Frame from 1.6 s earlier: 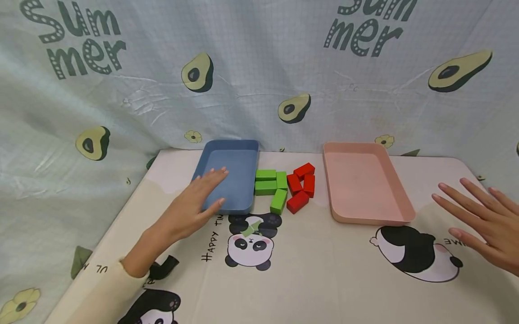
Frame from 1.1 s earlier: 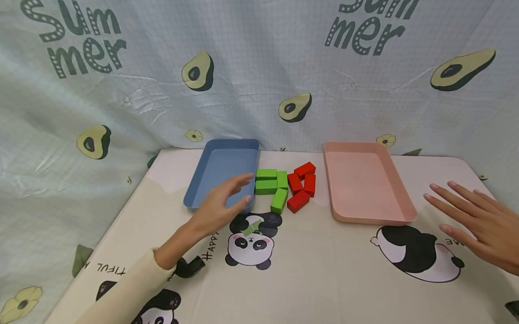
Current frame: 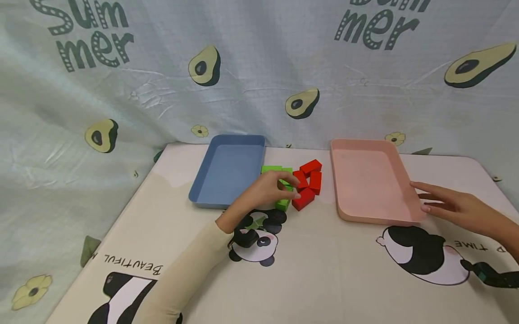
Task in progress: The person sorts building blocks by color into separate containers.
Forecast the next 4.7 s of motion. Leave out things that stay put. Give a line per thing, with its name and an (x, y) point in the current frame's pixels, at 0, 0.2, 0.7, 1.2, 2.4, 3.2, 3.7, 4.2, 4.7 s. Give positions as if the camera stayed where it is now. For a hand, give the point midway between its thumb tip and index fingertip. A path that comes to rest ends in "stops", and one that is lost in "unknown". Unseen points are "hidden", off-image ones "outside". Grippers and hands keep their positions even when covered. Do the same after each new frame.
red rectangular block: (304, 199) (304, 199) (305, 197) (313, 212) (323, 205) (334, 189) (338, 187) (345, 185) (348, 184)
left hand: (295, 193) (297, 194) (301, 199) (307, 210) (320, 205) (329, 188) (332, 185) (340, 182) (343, 182)

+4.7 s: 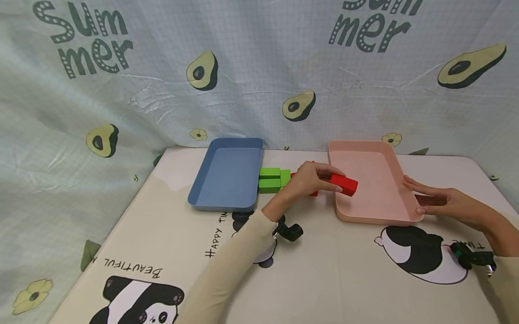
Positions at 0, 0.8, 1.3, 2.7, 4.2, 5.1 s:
red rectangular block: (344, 184) (353, 181) (360, 178) (373, 172) (383, 181) (384, 186)
left hand: (339, 183) (349, 179) (355, 176) (369, 170) (379, 177) (385, 182)

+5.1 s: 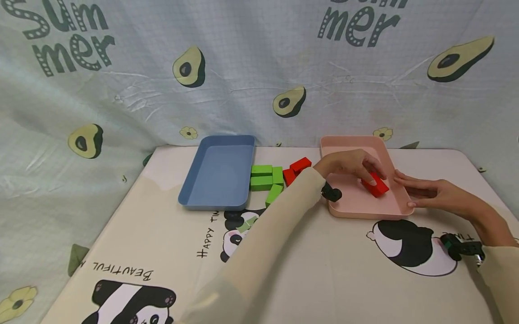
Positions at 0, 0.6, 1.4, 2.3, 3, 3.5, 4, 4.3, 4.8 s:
red rectangular block: hidden (305, 179) (305, 179) (304, 188) (315, 212) (315, 212) (319, 205) (318, 201) (323, 194)
left hand: (377, 181) (364, 167) (309, 169) (302, 183) (313, 210) (312, 213) (317, 205) (316, 201) (320, 194)

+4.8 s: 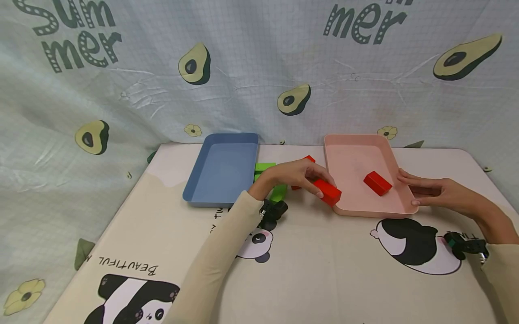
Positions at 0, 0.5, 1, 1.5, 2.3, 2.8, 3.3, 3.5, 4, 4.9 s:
red rectangular block: (328, 192) (331, 181) (337, 178) (344, 179) (353, 183) (357, 182) (359, 182) (360, 183) (364, 183) (366, 179)
left hand: (325, 192) (333, 183) (336, 179) (344, 179) (352, 183) (356, 183) (358, 183) (359, 184) (364, 184) (365, 181)

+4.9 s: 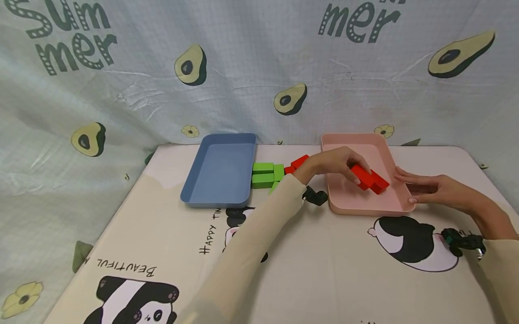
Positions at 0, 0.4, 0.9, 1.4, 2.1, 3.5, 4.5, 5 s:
red rectangular block: (362, 177) (363, 176) (360, 178) (360, 168) stops
red rectangular block: (289, 170) (289, 170) (289, 170) (289, 170) (289, 170) (289, 170) (289, 170) (305, 187)
left hand: (362, 179) (362, 176) (359, 180) (359, 169) (363, 167) (343, 149) (290, 170) (293, 179)

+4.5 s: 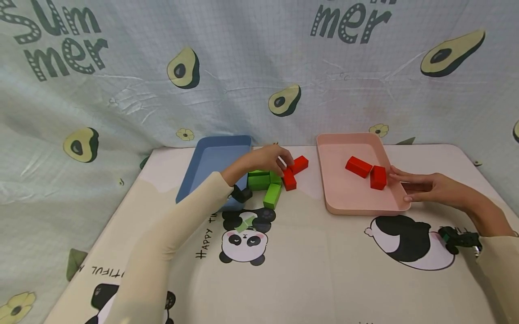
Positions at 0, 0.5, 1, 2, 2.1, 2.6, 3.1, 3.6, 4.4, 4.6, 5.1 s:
red rectangular block: (289, 179) (296, 190) (311, 206) (312, 194) (312, 190) (314, 183) (318, 181) (321, 178) (329, 177) (331, 178) (335, 178)
left hand: (285, 171) (288, 181) (302, 203) (311, 191) (311, 189) (313, 180) (315, 181) (318, 179) (326, 177) (328, 178) (332, 177)

